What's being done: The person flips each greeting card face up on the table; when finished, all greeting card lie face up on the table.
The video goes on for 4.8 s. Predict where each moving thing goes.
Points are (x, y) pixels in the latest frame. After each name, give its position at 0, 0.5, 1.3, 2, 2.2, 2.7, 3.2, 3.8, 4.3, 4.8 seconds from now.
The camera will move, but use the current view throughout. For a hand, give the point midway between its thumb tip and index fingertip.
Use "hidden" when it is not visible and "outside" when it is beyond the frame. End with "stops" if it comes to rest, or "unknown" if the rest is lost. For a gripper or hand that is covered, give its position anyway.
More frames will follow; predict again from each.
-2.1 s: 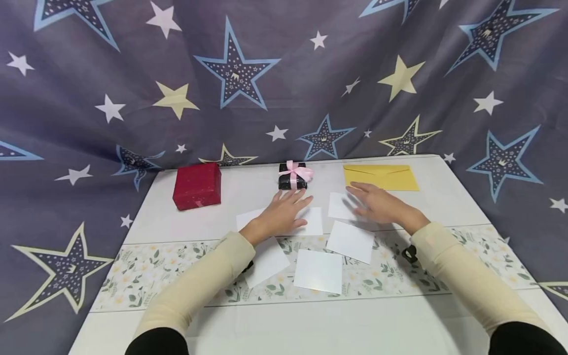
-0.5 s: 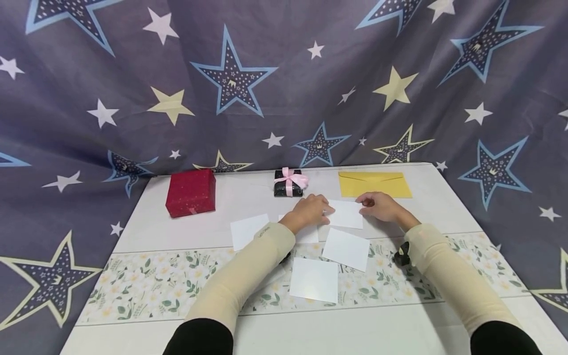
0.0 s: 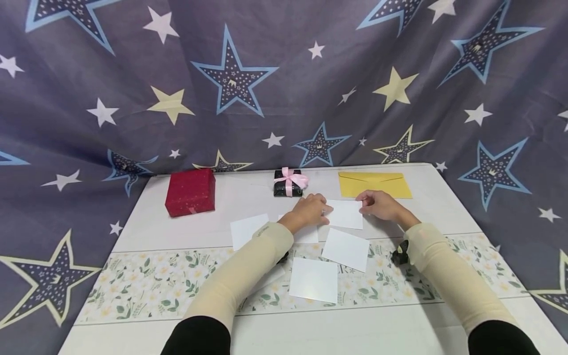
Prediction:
greeting card with four red calligraphy characters: (345, 214) (343, 209) (344, 201) (349, 208) (349, 210) (344, 214) stops
left hand: (325, 215) (320, 201) (324, 192) (330, 215) (329, 217) (326, 220) (325, 221) (323, 228) (325, 242) (325, 246)
right hand: (352, 205) (354, 201) (358, 200) (354, 202) (353, 205) (350, 209) (350, 212) (355, 219) (359, 230) (359, 241)

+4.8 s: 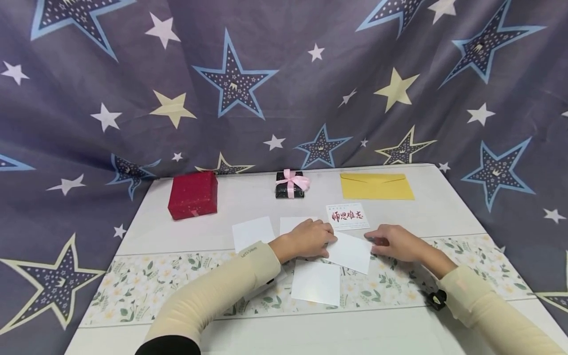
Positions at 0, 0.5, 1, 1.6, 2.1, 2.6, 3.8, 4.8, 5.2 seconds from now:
greeting card with long red calligraphy message: (350, 252) (349, 252) (348, 252) (350, 252) (350, 251) (350, 241) (356, 234) (356, 242) (356, 242)
left hand: (327, 248) (327, 247) (327, 248) (328, 250) (327, 239) (329, 228) (333, 236) (330, 251) (333, 249)
right hand: (361, 242) (361, 246) (363, 245) (363, 245) (364, 242) (364, 232) (363, 229) (361, 233) (361, 235)

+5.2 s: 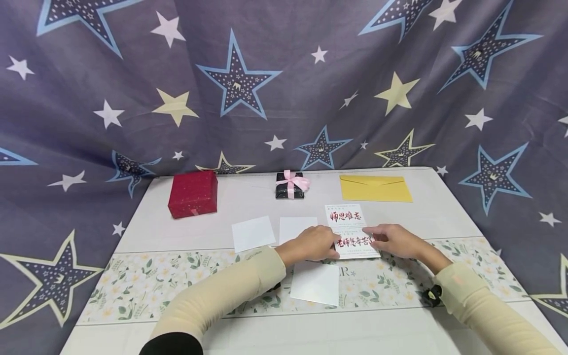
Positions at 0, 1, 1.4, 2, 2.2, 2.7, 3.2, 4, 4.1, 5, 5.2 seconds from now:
left hand: (332, 250) (331, 252) (327, 244) (300, 229) (289, 227) (278, 232) (279, 236) (279, 236) (278, 236) (274, 227) (274, 228)
right hand: (360, 236) (360, 239) (360, 237) (347, 224) (338, 218) (320, 217) (311, 221) stops

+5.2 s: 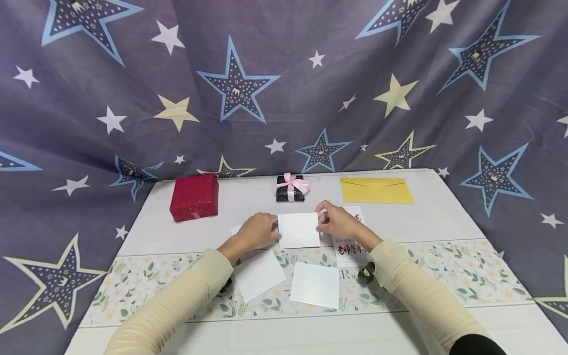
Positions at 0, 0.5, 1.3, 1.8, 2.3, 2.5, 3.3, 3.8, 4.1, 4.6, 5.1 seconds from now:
greeting card with red blossoms: (298, 230) (301, 219) (302, 209) (303, 210) (304, 216) (304, 219) stops
left hand: (274, 230) (277, 218) (280, 211) (280, 210) (284, 217) (285, 219) (285, 221) (285, 222) (281, 226) (284, 246) (294, 272)
right hand: (310, 220) (313, 216) (315, 205) (312, 207) (310, 211) (309, 214) (308, 217) (308, 216) (311, 219) (314, 235) (324, 250)

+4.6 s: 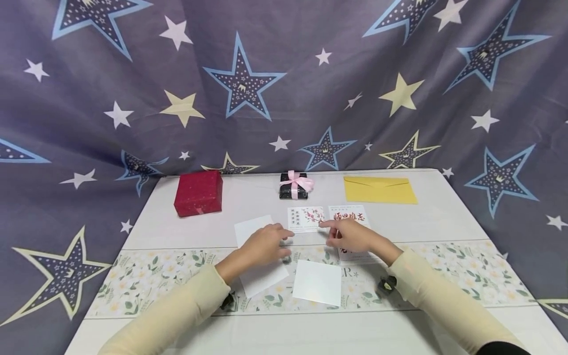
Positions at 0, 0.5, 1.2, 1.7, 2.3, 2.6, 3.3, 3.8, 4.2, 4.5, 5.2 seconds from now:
greeting card with sunflowers: (318, 282) (318, 282) (318, 282) (318, 282) (318, 283) (319, 283) (318, 283) (318, 284) (319, 282) (319, 281) (318, 251)
left hand: (288, 243) (297, 269) (296, 276) (296, 277) (296, 274) (296, 275) (296, 276) (296, 275) (296, 273) (296, 272) (292, 248)
right hand: (317, 233) (327, 248) (334, 267) (334, 271) (332, 271) (333, 270) (333, 272) (334, 272) (337, 274) (336, 273) (332, 252)

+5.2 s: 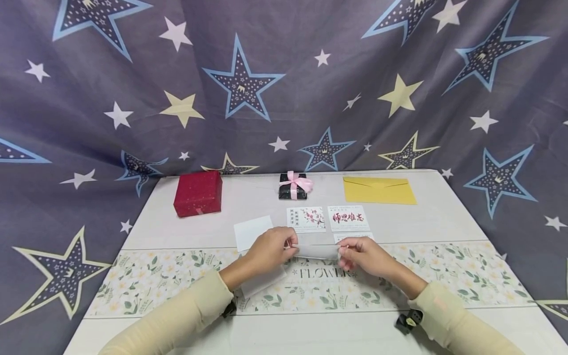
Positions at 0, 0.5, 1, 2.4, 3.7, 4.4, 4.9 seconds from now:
left hand: (291, 249) (288, 246) (289, 243) (291, 255) (239, 233) (234, 235) (233, 235)
right hand: (331, 252) (324, 248) (320, 244) (318, 247) (284, 219) (265, 218) (264, 220)

